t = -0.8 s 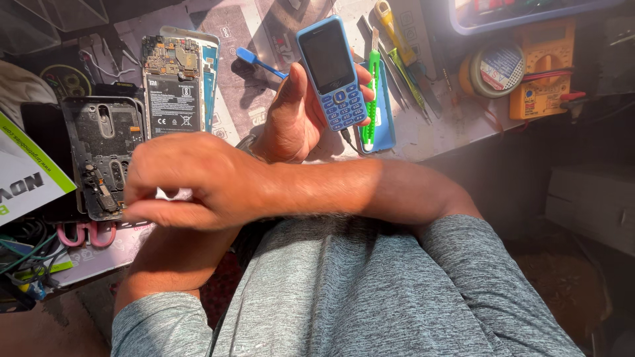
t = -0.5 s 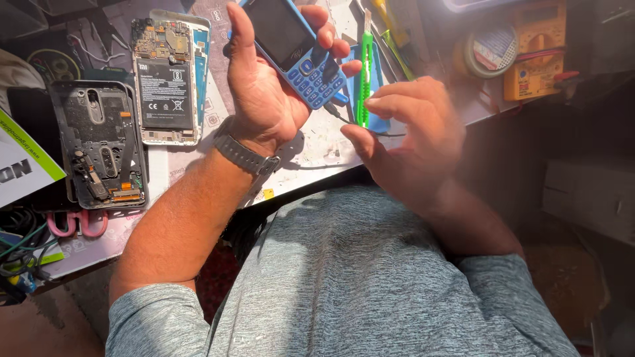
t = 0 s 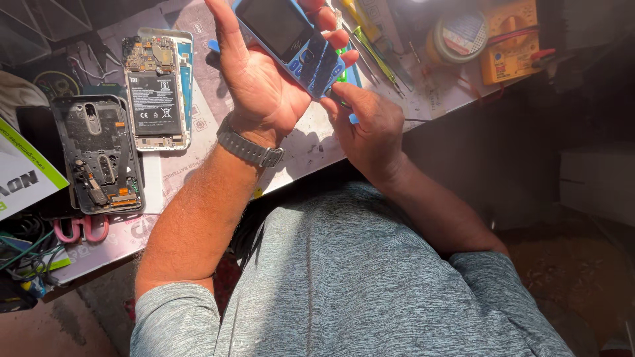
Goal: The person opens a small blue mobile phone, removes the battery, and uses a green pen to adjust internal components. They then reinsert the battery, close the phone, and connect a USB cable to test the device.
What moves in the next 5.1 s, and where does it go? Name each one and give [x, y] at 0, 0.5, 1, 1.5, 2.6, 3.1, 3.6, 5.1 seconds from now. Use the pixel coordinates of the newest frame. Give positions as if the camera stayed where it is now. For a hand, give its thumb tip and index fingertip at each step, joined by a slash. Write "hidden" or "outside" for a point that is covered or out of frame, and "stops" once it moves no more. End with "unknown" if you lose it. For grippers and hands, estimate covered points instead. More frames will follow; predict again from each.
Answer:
small blue keypad phone: [293, 42] [294, 36] [281, 35] [284, 37] [309, 14] [318, 32] [318, 37] [318, 40]
black USB cable: [409, 120] [411, 103] [406, 106] [404, 106] [350, 117] stops
left hand: [197, 1]/[311, 11] outside/[304, 9] [202, 4]/[280, 12] [209, 3]/[287, 20] [298, 50]/[301, 31] [310, 68]/[304, 39] [308, 72]/[301, 50] [307, 75]/[302, 52]
right hand: [326, 104]/[338, 89] [327, 93]/[339, 83] [328, 90]/[334, 81] [322, 92]/[332, 86] [335, 43]/[326, 29] [342, 56]/[328, 41] [344, 58]/[327, 42] [342, 60]/[327, 47]

